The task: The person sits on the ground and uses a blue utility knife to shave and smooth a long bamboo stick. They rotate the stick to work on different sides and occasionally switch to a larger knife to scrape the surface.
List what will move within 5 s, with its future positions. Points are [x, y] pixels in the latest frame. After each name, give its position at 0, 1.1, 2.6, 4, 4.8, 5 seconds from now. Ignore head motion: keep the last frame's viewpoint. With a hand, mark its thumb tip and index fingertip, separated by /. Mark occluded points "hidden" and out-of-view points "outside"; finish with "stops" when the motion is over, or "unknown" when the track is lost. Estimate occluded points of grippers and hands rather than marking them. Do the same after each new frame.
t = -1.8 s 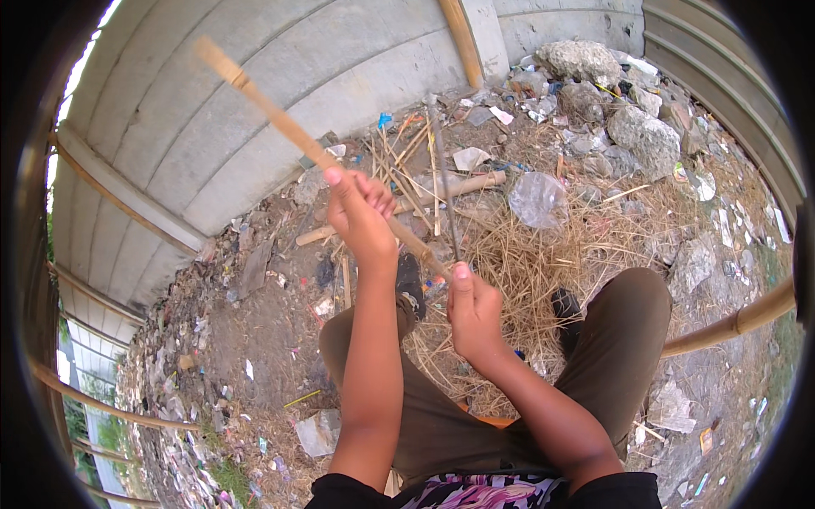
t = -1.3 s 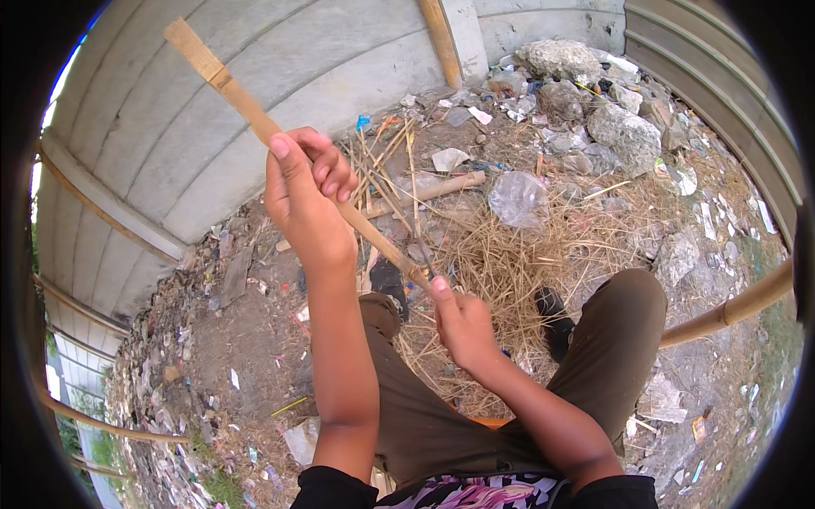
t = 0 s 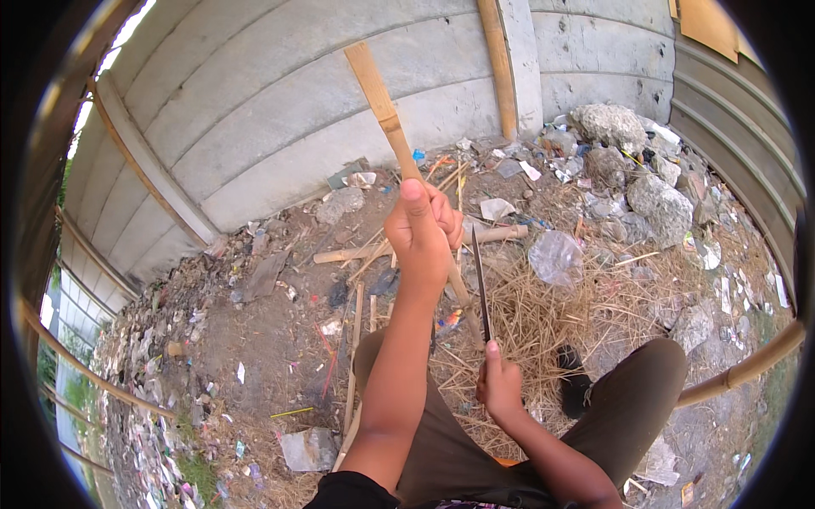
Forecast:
long flat bamboo strip: [418, 191] [426, 202] [400, 245] [413, 234] [407, 225] [409, 224]
large dark machete knife: [483, 295] [613, 291] [556, 332] [477, 347] [514, 270] [496, 299]
left hand: [398, 184]/[428, 216] [422, 201]/[451, 232] [315, 132]/[358, 160] [328, 103]/[362, 137] stops
right hand: [498, 340]/[488, 379] [543, 338]/[511, 367] [521, 363]/[497, 387] [497, 349]/[494, 381] [509, 323]/[502, 358] [482, 342]/[478, 374]

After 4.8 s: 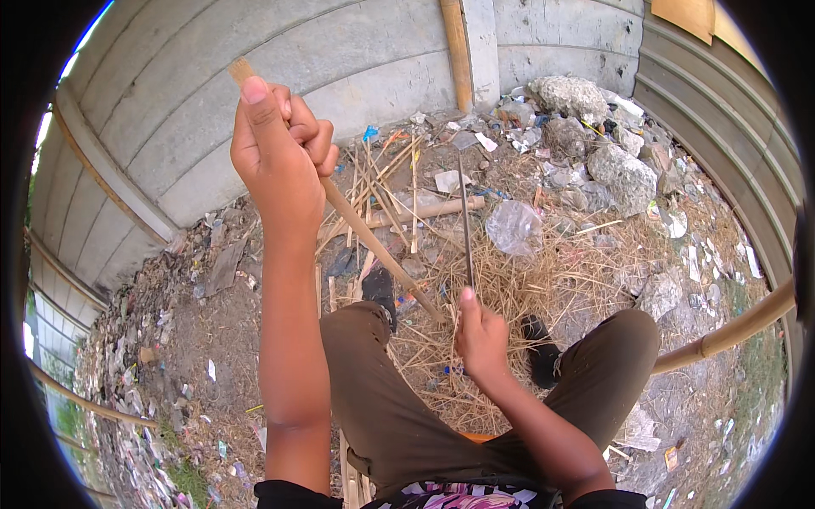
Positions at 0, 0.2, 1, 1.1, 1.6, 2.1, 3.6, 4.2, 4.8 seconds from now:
long flat bamboo strip: [339, 201] [341, 200] [363, 203] [346, 215] [284, 258] [250, 294] [415, 284] [460, 267] [473, 254]
large dark machete knife: [467, 242] [450, 273] [446, 352] [446, 353] [452, 376] stops
blue utility knife: [450, 370] [450, 370] [450, 370] [450, 370] [460, 352] [470, 335] [495, 194] [539, 190] [549, 242]
left hand: [243, 81]/[287, 118] [244, 80]/[289, 116] [380, 181]/[350, 180] [365, 185]/[366, 197] [191, 236]/[236, 232] [146, 304]/[181, 290] [398, 325]/[391, 319] [456, 269]/[468, 267] [465, 262]/[482, 265]
right hand: [466, 296]/[462, 333] [439, 318]/[439, 350] [441, 383]/[449, 389] [442, 387]/[453, 390] [471, 380]/[473, 368] [498, 347]/[504, 343] [451, 205]/[474, 223] [525, 193]/[524, 207] [512, 235]/[528, 245]

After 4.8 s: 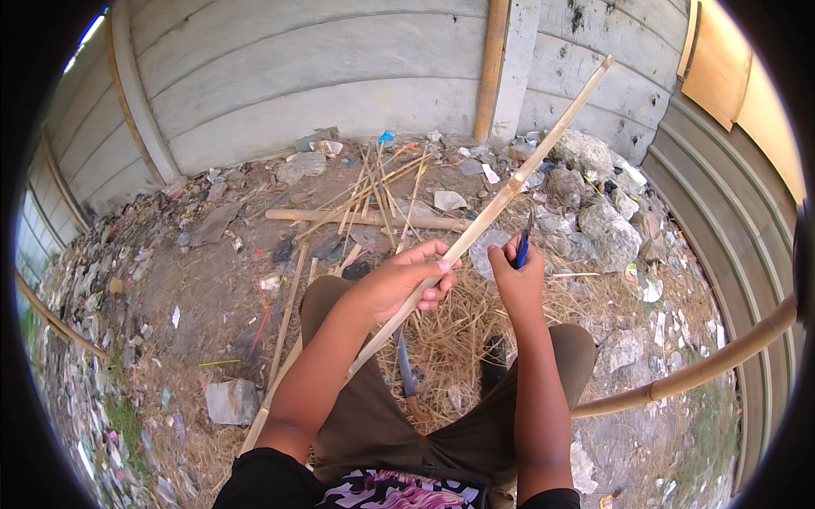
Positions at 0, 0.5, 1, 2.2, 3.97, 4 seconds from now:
long flat bamboo strip: [456, 252] [493, 217] hidden [488, 274] [493, 270] [498, 272]
blue utility knife: [522, 249] [489, 267] [515, 266] [547, 256] [509, 270] [520, 264]
left hand: [448, 256]/[461, 264] [467, 264]/[468, 288] unknown
right hand: [492, 246]/[505, 259] [479, 262]/[488, 265] [510, 257]/[514, 270] [531, 228]/[502, 243] [505, 259]/[510, 268] [515, 255]/[519, 263]

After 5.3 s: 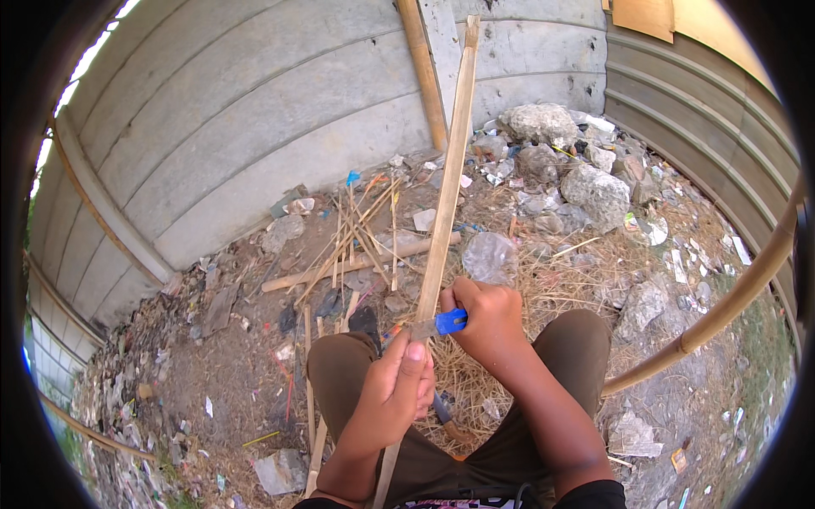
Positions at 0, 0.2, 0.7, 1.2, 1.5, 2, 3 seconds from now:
long flat bamboo strip: [432, 282] [432, 281] [453, 288] [494, 294] [549, 295] [474, 253] [513, 306]
blue utility knife: [447, 322] [450, 317] [480, 280] [536, 223] [562, 206] [478, 283] [556, 228]
left hand: [418, 341]/[432, 365] [419, 341]/[432, 364] [438, 354]/[444, 378] [465, 376]/[462, 395] [486, 393]/[480, 410] [454, 305]/[456, 330] [466, 398]/[465, 417]
right hand: [450, 292]/[463, 306] [452, 289]/[466, 303] [479, 266]/[490, 278] [531, 224]/[532, 237] [543, 221]/[544, 237] [463, 271]/[473, 276] [534, 226]/[540, 247]

